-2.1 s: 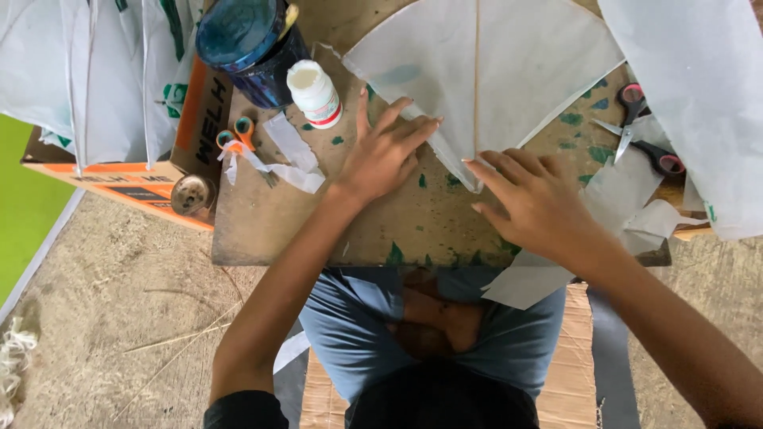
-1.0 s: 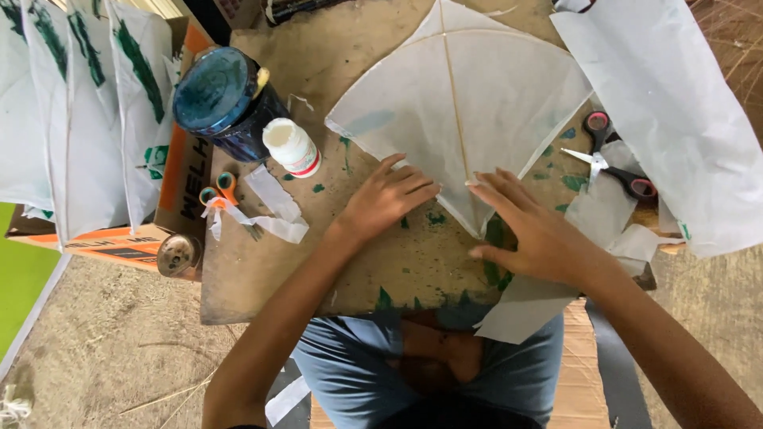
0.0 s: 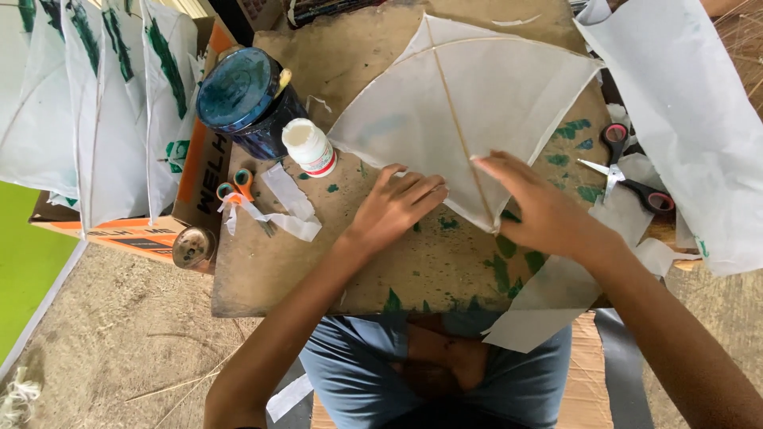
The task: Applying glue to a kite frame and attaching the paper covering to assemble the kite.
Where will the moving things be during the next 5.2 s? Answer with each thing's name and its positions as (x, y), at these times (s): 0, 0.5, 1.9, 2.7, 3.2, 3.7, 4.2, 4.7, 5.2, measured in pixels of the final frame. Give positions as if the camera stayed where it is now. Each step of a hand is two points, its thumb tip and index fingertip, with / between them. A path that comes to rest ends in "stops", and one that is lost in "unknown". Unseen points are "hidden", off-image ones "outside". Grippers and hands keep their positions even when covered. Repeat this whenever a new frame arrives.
white paper kite with bamboo frame: (459, 114) (476, 103) (482, 111) (483, 113) (478, 109) (469, 98) (469, 94) (474, 96) (477, 96)
left hand: (432, 196)/(444, 191) (495, 188)/(500, 191) (506, 193)/(522, 181) (504, 200)/(521, 181) (468, 197)/(484, 172) (470, 185)/(490, 165) (474, 190)/(496, 173) (476, 192)/(499, 164) (474, 183)/(496, 159)
right hand: (489, 223)/(476, 159) (556, 221)/(551, 157) (546, 217)/(553, 173) (550, 220)/(549, 183) (537, 212)/(534, 174) (503, 204)/(496, 167) (510, 199)/(506, 166) (511, 191)/(508, 163) (501, 196)/(508, 153)

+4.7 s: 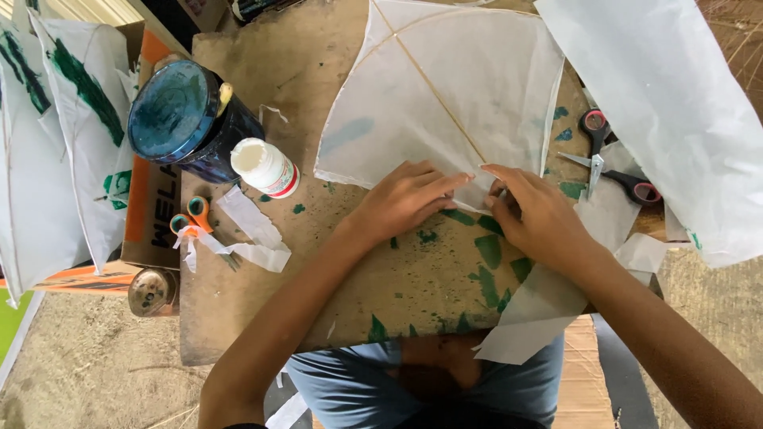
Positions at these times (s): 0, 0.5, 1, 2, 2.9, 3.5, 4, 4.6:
white paper kite with bamboo frame: (439, 98) (442, 98) (442, 99) (438, 104) (431, 115) stops
left hand: (453, 202)/(474, 172) (449, 192)/(470, 166) (429, 196)/(451, 168) (406, 178)/(427, 142) (362, 192)/(386, 173) (363, 198)/(375, 173) (352, 189)/(361, 164) (333, 211)/(343, 184)
right hand: (489, 199)/(484, 169) (480, 205)/(483, 160) (482, 207)/(481, 160) (484, 208)/(483, 167) (428, 204)/(419, 171) (406, 198)/(393, 160) (422, 194)/(411, 154) (406, 202)/(386, 165)

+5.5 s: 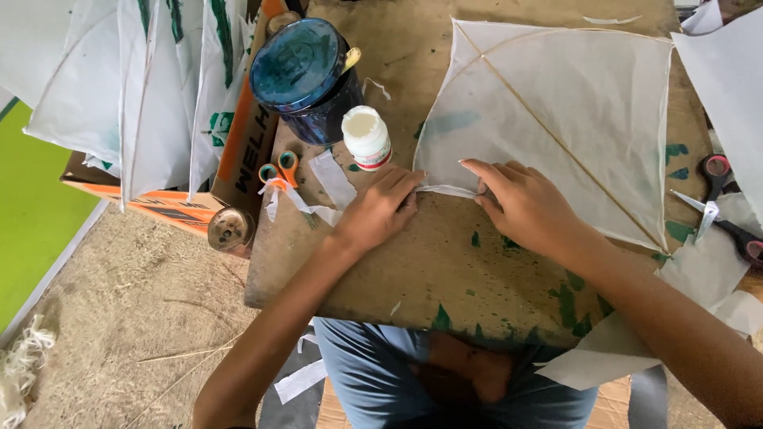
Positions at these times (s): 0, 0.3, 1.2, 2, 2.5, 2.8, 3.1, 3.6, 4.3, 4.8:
white paper kite with bamboo frame: (548, 129) (549, 129) (556, 135) (559, 138) (559, 140) (560, 146) (564, 148) (552, 133) (545, 132) (543, 122)
left hand: (413, 193)/(426, 178) (411, 191)/(422, 168) (407, 174)/(426, 143) (457, 179)/(454, 135) (464, 176)/(468, 131) (466, 188)/(472, 139) (486, 171)/(488, 124) (523, 205)/(513, 140) (562, 196)/(555, 147) (500, 164)/(509, 110)
right hand: (480, 199)/(465, 164) (473, 198)/(463, 164) (471, 197)/(464, 167) (477, 194)/(468, 164) (485, 197)/(486, 153) (505, 200)/(517, 145) (583, 208)/(604, 151) (623, 215)/(643, 139) (609, 208)/(618, 141) (649, 175)/(657, 114)

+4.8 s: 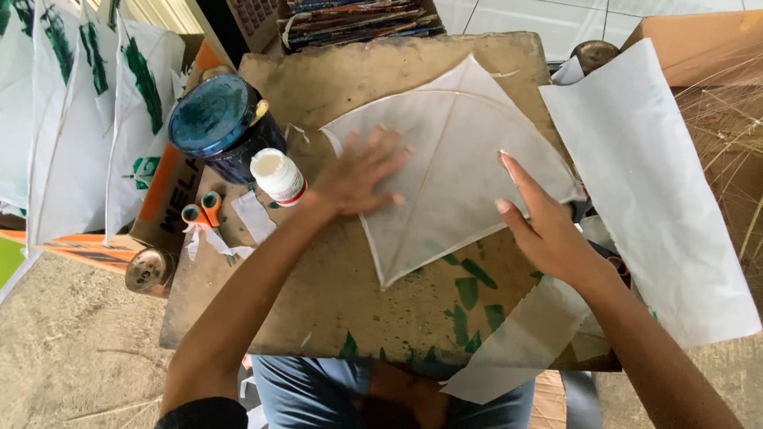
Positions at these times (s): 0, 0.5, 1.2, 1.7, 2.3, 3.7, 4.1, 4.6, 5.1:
white paper kite with bamboo frame: (439, 161) (439, 163) (448, 133) (437, 140) (432, 134) stops
white glue bottle with red label: (279, 178) (279, 178) (279, 178) (279, 178) (279, 178) (336, 198) (334, 196) (336, 201) (335, 202)
left hand: (404, 198)/(409, 151) (456, 241)/(447, 193) (444, 204)/(439, 166) (445, 232)/(437, 191) (317, 170)/(316, 147) (308, 177)/(322, 179) (301, 175)/(321, 173) (302, 180)/(323, 175) (303, 181)/(325, 177)
right hand: (501, 205)/(502, 155) (490, 218)/(488, 170) (508, 222)/(498, 178) (484, 229)/(471, 189) (387, 205)/(365, 168) (331, 249)/(343, 231) (316, 244)/(336, 227) (314, 245)/(344, 237) (315, 254)/(341, 235)

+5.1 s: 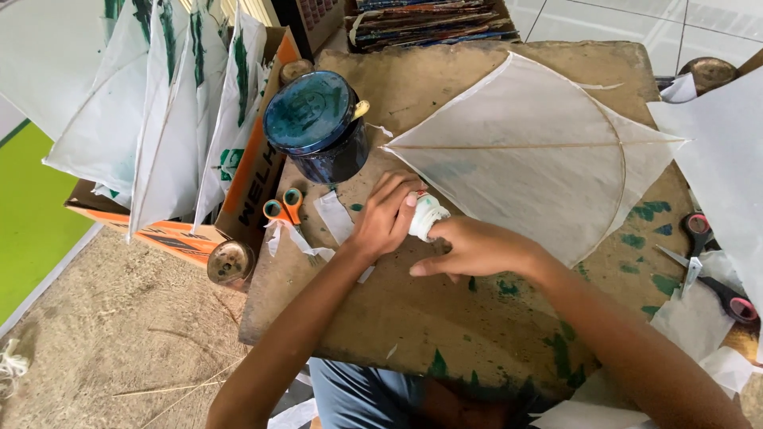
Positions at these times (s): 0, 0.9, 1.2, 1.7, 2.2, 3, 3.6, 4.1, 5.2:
white glue bottle with red label: (424, 214) (417, 210) (414, 204) (404, 193) (405, 198) (414, 199) (408, 195) (380, 187) (380, 187)
left hand: (409, 193)/(426, 189) (393, 191)/(417, 183) (388, 182)/(413, 177) (370, 171)/(399, 172) (373, 172)/(403, 176) (388, 178)/(412, 175) (382, 172)/(409, 169) (355, 183)/(362, 144) (537, 229)/(557, 200)
right hand: (413, 270)/(431, 250) (423, 277)/(421, 228) (431, 273)/(426, 217) (436, 263)/(430, 213) (440, 258)/(426, 207) (433, 254)/(427, 214) (430, 253)/(424, 207) (502, 206)/(456, 184) (646, 273)/(635, 234)

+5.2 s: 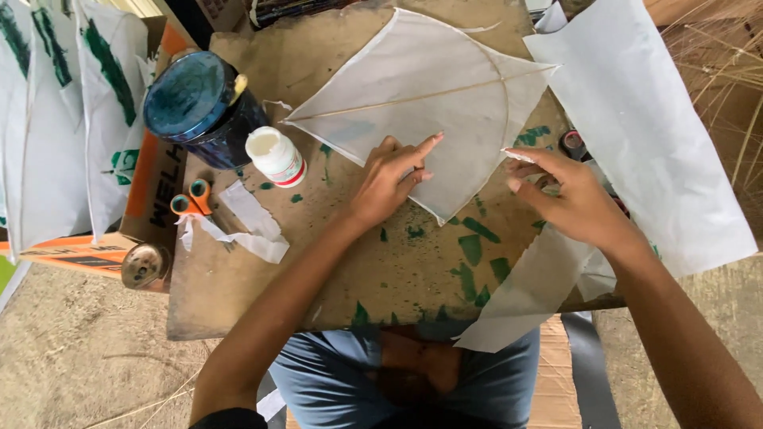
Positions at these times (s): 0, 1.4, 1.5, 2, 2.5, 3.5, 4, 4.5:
white paper kite with bamboo frame: (420, 106) (441, 114) (442, 116) (441, 115) (442, 107) (429, 125) (415, 171) (409, 187)
left hand: (430, 168)/(439, 136) (480, 159)/(473, 121) (486, 162)/(486, 122) (440, 166)/(429, 125) (456, 144)/(430, 114) (454, 197)/(428, 154) (435, 191)/(410, 167) (474, 174)/(461, 138)
right hand: (513, 185)/(503, 152) (539, 179)/(536, 139) (540, 179)/(536, 137) (520, 167)/(517, 128) (496, 152)/(490, 115) (540, 154)/(540, 112) (525, 157)/(522, 117) (554, 146)/(548, 110)

